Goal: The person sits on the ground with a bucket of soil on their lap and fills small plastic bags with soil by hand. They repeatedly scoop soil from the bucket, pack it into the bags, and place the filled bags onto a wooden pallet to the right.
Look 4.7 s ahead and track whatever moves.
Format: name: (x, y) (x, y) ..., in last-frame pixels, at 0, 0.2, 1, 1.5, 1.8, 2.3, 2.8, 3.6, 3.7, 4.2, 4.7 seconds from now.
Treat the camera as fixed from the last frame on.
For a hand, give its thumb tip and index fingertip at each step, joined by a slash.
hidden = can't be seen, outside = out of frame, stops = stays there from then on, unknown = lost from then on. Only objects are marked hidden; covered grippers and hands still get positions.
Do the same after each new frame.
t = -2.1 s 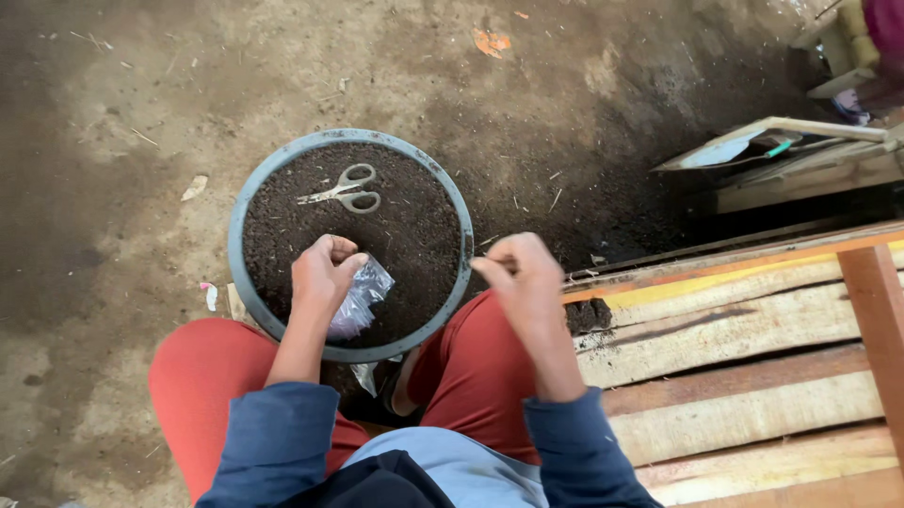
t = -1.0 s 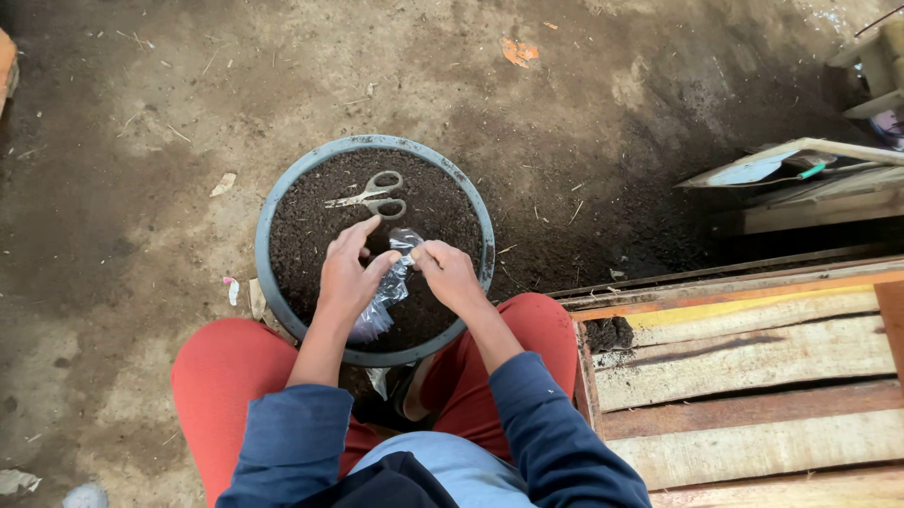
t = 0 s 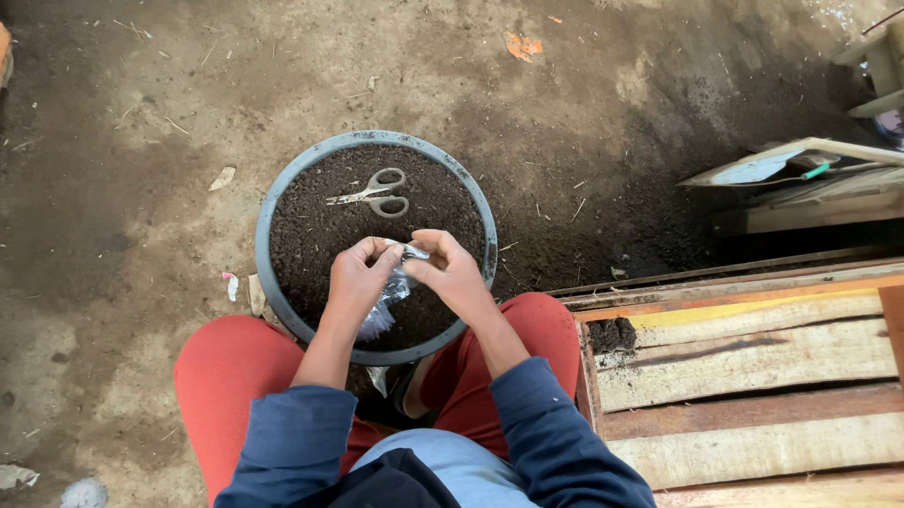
small clear plastic bag: (408, 257) (410, 266) (401, 274) (410, 263) (420, 269) (405, 257) (403, 246) (416, 266) (416, 258) (555, 267) (625, 334)
left hand: (402, 249)/(401, 249) (406, 254)/(407, 254) (404, 261)/(406, 267) (392, 257)/(407, 255) (407, 266)/(416, 269) (408, 262)/(418, 257) (419, 268)/(414, 247) (435, 286)/(433, 261) (428, 285)/(430, 267) (453, 271)/(455, 250) (608, 354)/(613, 359)
right hand: (405, 263)/(415, 234) (419, 251)/(415, 241) (400, 282)/(417, 281) (421, 237)/(422, 215) (438, 184)/(422, 196) (424, 264)/(412, 256) (421, 274)/(422, 210) (409, 218)/(410, 249) (404, 266)/(400, 232) (550, 279)/(553, 251) (636, 323)/(641, 334)

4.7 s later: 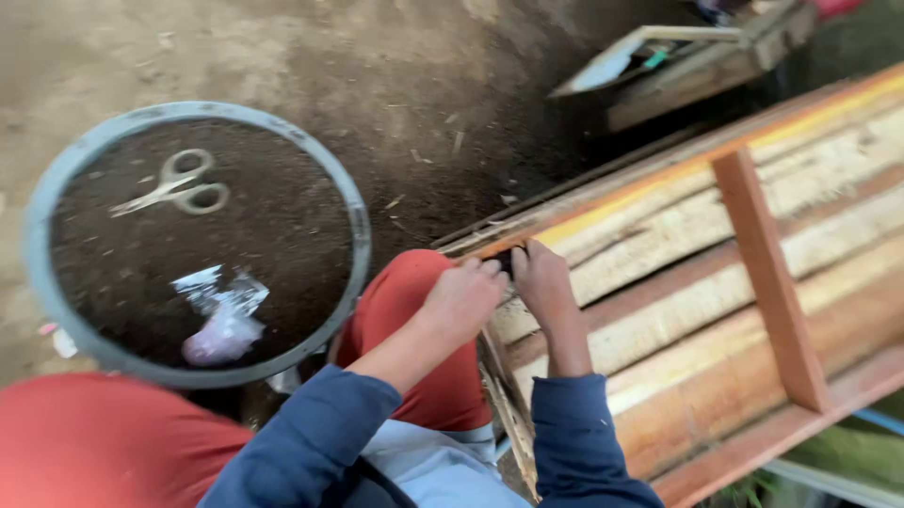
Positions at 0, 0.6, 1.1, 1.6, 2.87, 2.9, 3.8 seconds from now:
small clear plastic bag: (199, 285) (204, 279) (225, 256) (236, 258) (249, 273) (250, 273) (243, 276)
left hand: (494, 289)/(499, 292) (210, 284)/(186, 272) (235, 270)/(216, 246) (215, 248)/(218, 244) (228, 256)/(231, 269) (229, 258)/(231, 269) (235, 271)/(241, 280)
right hand: (516, 249)/(523, 259) (435, 234)/(433, 224) (238, 240)/(241, 232) (247, 241)/(243, 248) (244, 252)/(240, 247) (243, 252)/(238, 248) (243, 284)/(256, 284)

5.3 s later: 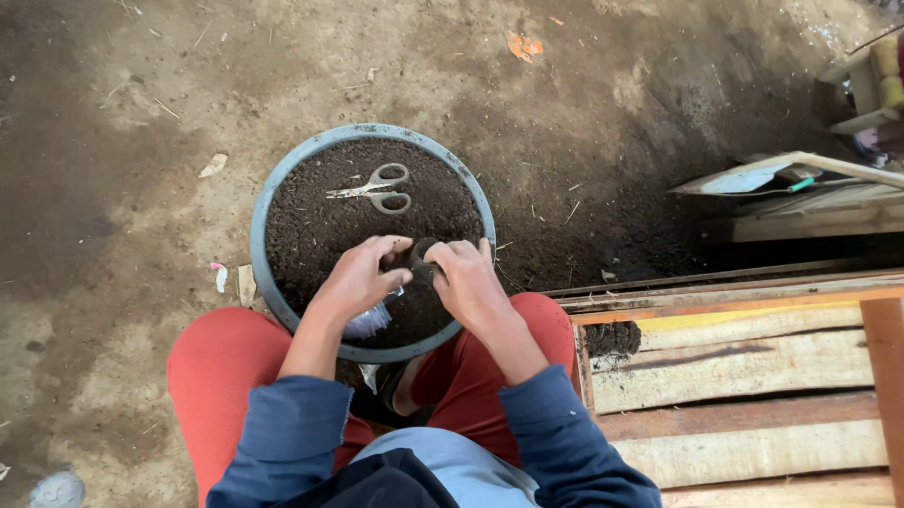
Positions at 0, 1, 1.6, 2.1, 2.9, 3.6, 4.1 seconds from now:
small clear plastic bag: (415, 262) (416, 268) (559, 283) (634, 337) (644, 337) stops
small clear plastic bag: hidden hidden hidden (397, 294) (404, 287) (400, 267) (401, 274)
left hand: (407, 278)/(409, 244) (424, 289)/(420, 257) (444, 274)/(444, 250) (609, 380)/(623, 357) (398, 274)/(396, 272) (399, 256)/(396, 250) (394, 269)/(394, 273)
right hand: (440, 275)/(431, 265) (426, 218)/(422, 249) (557, 298)/(563, 270) (641, 327)/(643, 331) (511, 290)/(515, 287) (402, 252)/(404, 238) (388, 276)/(406, 283)

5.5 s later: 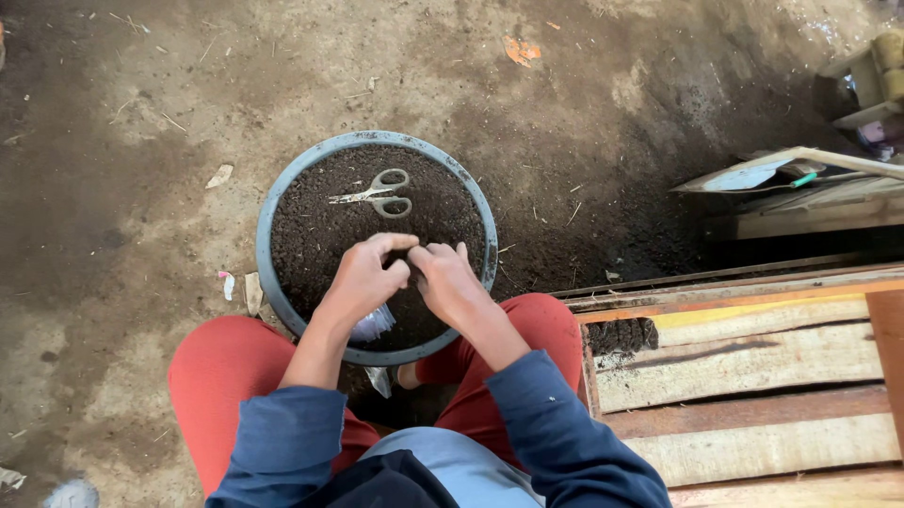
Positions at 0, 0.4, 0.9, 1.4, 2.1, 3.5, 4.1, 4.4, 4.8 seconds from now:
small clear plastic bag: (407, 268) (406, 269) (407, 272) (418, 272) (481, 260) (662, 338) stops
stack of empty plastic bags: (373, 323) (373, 323) (373, 323) (373, 323) (373, 323) (380, 317) (408, 273) (395, 275) (377, 279)
left hand: (400, 265)/(417, 243) (416, 286)/(418, 267) (424, 290)/(422, 266) (433, 294)/(431, 263) (411, 265)/(408, 244) (379, 297)/(375, 295) (394, 252)/(390, 255) (394, 256)/(403, 282) (350, 240)/(351, 252)
right hand: (423, 279)/(413, 268) (430, 273)/(428, 267) (432, 222)/(429, 229) (420, 212)/(424, 245) (473, 273)/(474, 249) (448, 281)/(444, 274) (414, 247)/(424, 269) (394, 271)/(410, 298) (400, 286)/(413, 251)

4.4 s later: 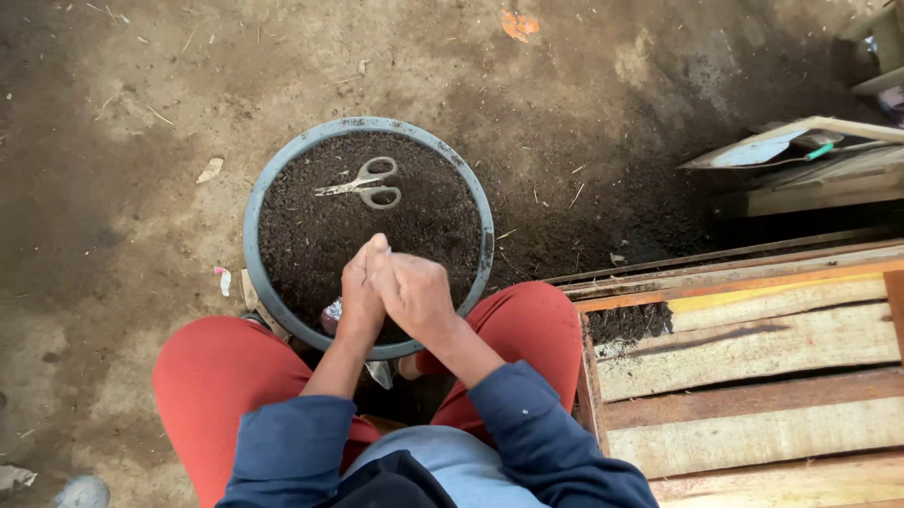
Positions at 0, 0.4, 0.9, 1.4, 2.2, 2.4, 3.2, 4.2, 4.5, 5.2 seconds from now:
small clear plastic bag: hidden (357, 246) (401, 253) (400, 247) (398, 242) (402, 255) (411, 251) (429, 263) (429, 266) (717, 318)
stack of empty plastic bags: (379, 264) (361, 269) (392, 290) stops
left hand: (379, 244)/(390, 271) (332, 229)/(336, 241) (387, 239)/(382, 245) (388, 234)/(388, 252) (372, 249)/(388, 253) (386, 250)/(400, 244) (410, 250)/(424, 242) (442, 283)/(440, 256) (447, 284)/(449, 263) (638, 344)/(650, 332)
right hand: (375, 260)/(394, 288) (386, 275)/(398, 238) (410, 223)/(413, 208) (402, 245)/(403, 235) (411, 222)/(427, 188) (407, 221)/(416, 208) (428, 252)/(415, 245) (448, 183)/(449, 219) (425, 244)/(425, 223) (701, 327)/(714, 309)

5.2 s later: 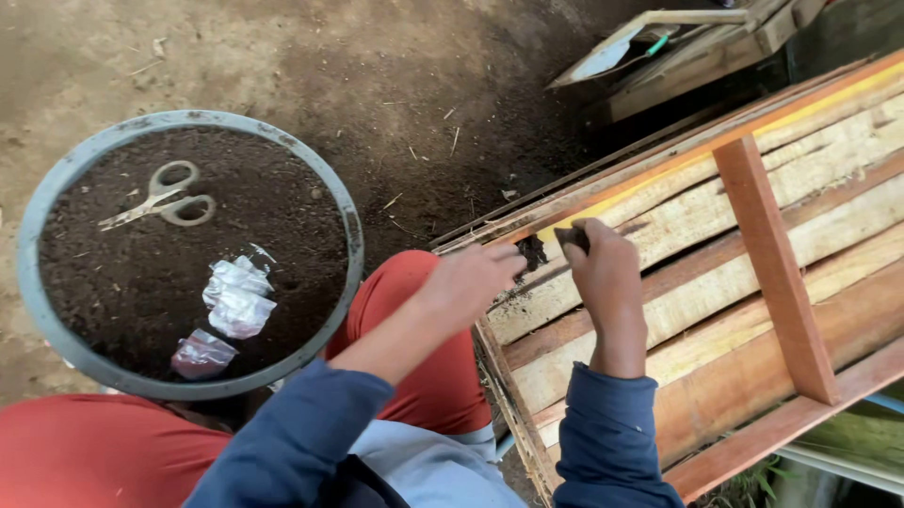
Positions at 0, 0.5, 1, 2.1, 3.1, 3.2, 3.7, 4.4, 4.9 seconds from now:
small clear plastic bag: (572, 238) (546, 244) stops
small clear plastic bag: hidden hidden (248, 270) (235, 260) (257, 262) (262, 260) (224, 264) (265, 265) (583, 236)
left hand: (511, 284)/(519, 269) (468, 265)/(474, 253) (202, 251)/(209, 231) (197, 248)/(208, 242) (231, 264)/(249, 249) (237, 266)/(247, 258) (231, 274)/(235, 254) (250, 288)/(255, 272) (511, 294)/(525, 290)
right hand: (564, 249)/(573, 228) (546, 242)/(551, 238) (256, 253)/(258, 242) (232, 252)/(242, 248) (229, 163)/(220, 174) (217, 169)/(209, 185) (204, 245)/(190, 243) (261, 287)/(241, 255) (576, 248)/(585, 231)

